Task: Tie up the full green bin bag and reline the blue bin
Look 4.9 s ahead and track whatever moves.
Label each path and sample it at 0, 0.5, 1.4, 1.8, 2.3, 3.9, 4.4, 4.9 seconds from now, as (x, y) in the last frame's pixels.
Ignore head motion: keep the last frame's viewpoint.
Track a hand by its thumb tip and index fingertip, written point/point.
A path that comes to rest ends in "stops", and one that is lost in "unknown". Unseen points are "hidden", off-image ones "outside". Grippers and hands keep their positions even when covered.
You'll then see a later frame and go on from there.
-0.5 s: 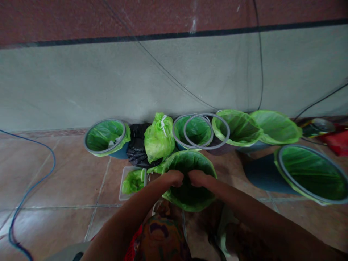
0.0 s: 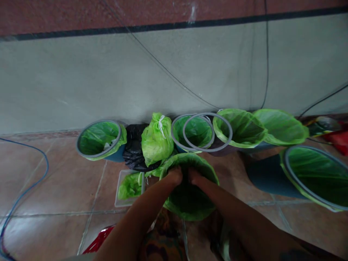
grey plastic bin rim ring: (207, 132) (207, 132) (207, 132) (207, 132) (207, 132) (187, 179) stops

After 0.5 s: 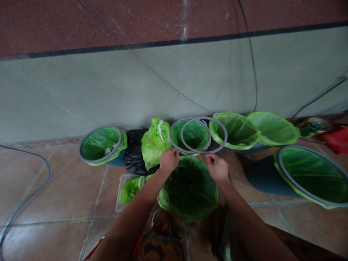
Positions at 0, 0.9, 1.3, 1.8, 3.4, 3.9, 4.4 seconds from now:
grey plastic bin rim ring: (204, 135) (204, 135) (204, 135) (204, 135) (186, 182) stops
left hand: (177, 152)/(177, 155) (180, 165)/(176, 158) (160, 175)/(158, 169) (161, 182)/(160, 173) (161, 177)/(162, 178) (159, 183)/(159, 183) (160, 185)/(160, 184)
right hand: (206, 157)/(204, 158) (200, 170)/(202, 161) (214, 183)/(217, 178) unknown

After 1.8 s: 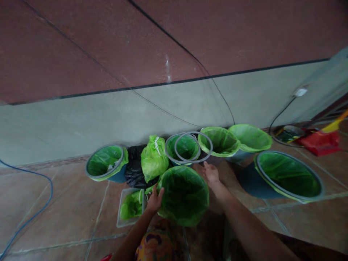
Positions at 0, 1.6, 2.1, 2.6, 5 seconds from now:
grey plastic bin rim ring: (194, 147) (182, 190) (181, 193) (182, 192) (185, 192)
left hand: (160, 191)/(158, 184) (159, 185)/(160, 187) (158, 192)/(158, 192) (158, 194)/(158, 193) (161, 212)/(163, 208)

